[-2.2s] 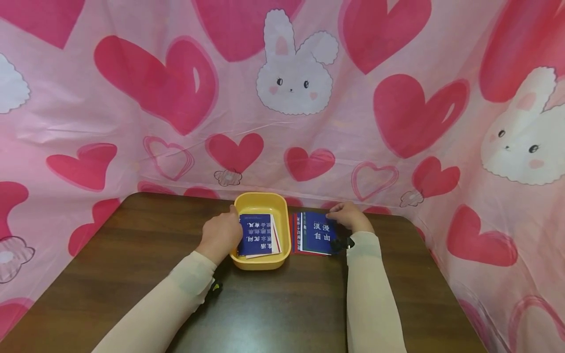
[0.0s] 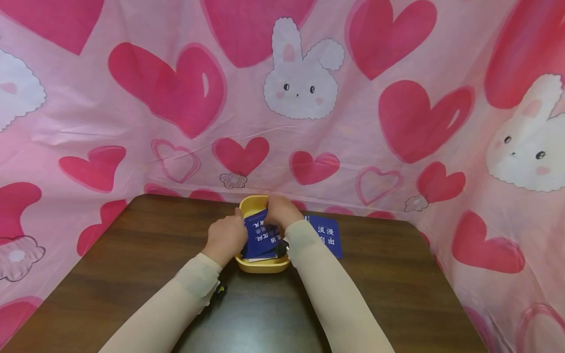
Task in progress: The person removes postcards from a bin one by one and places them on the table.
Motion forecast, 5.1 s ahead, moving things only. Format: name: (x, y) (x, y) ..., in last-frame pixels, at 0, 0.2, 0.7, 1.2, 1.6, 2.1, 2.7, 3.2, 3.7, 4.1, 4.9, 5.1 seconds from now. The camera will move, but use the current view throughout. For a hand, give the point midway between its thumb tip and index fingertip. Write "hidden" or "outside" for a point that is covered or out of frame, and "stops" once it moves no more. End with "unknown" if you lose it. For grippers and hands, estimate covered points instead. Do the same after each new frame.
blue postcard with rows of white characters: (261, 233) (271, 223) (291, 211) (319, 209) (335, 217) (340, 225) (333, 232) (329, 235) stops
right hand: (265, 219) (268, 206) (293, 193) (322, 194) (338, 200) (344, 210) (337, 217) (336, 223) (335, 225) (334, 222) (278, 209) (264, 215)

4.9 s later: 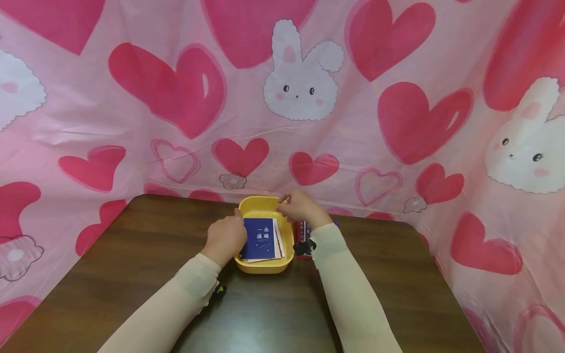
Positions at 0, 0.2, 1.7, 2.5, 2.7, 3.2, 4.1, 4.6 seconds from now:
blue postcard with four small characters and stars: (259, 238) (259, 238) (269, 228) (312, 217) (319, 218) (334, 222) (335, 232) (330, 234)
right hand: (277, 210) (263, 216) (268, 213) (312, 199) (318, 200) (335, 205) (336, 220) (337, 222)

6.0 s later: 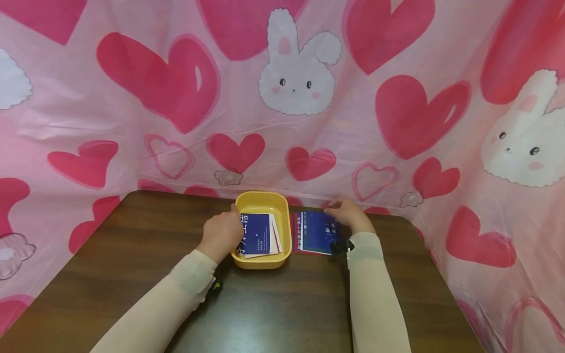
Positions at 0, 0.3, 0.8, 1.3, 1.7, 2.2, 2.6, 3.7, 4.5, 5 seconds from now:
blue postcard with large white calligraphy: (254, 233) (254, 233) (254, 233) (254, 233) (255, 235) (260, 233) (269, 225) (313, 212) (336, 227) (333, 229)
right hand: (327, 211) (316, 204) (273, 203) (254, 220) (256, 225) (260, 218) (263, 206) (311, 193) (340, 210) (337, 215)

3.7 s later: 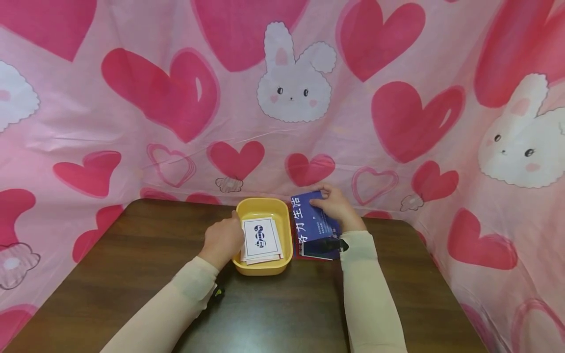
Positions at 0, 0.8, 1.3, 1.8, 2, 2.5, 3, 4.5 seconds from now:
blue postcard with large white calligraphy: (313, 217) (336, 231) (333, 233) (329, 235) (327, 236) (327, 236) (330, 241) (330, 241)
right hand: (311, 197) (340, 214) (337, 219) (336, 221) (335, 223) (334, 224) (329, 215) (258, 227)

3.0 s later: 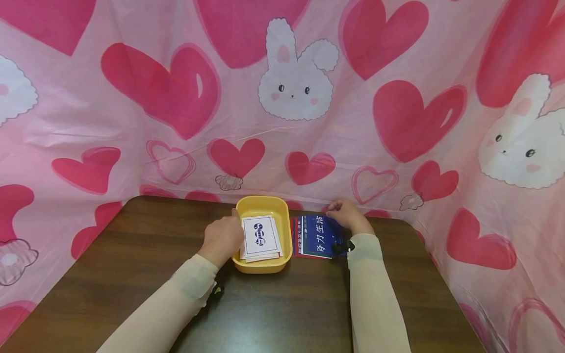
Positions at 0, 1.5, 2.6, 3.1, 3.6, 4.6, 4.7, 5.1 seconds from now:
white postcard with blue circles and border: (260, 236) (258, 237) (271, 221) (297, 213) (322, 212) (338, 229) stops
right hand: (329, 214) (258, 226) (269, 205) (299, 195) (325, 197) (341, 216) (341, 217) (338, 221)

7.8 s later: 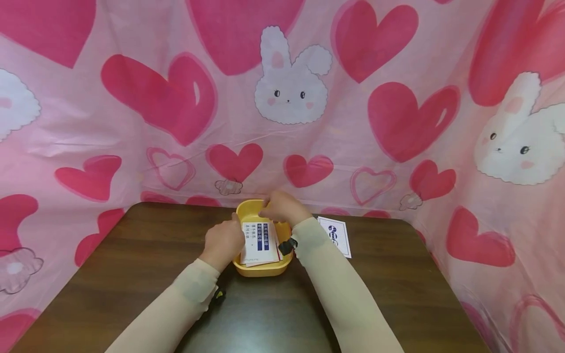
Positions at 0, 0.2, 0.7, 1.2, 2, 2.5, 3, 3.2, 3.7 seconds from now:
white postcard with two blue text bars: (260, 242) (260, 242) (257, 242) (258, 244) (275, 227) (278, 220) (299, 215) (313, 212) (342, 222)
right hand: (260, 215) (259, 223) (257, 237) (260, 238) (270, 211) (274, 202) (301, 196) (314, 194) (346, 207)

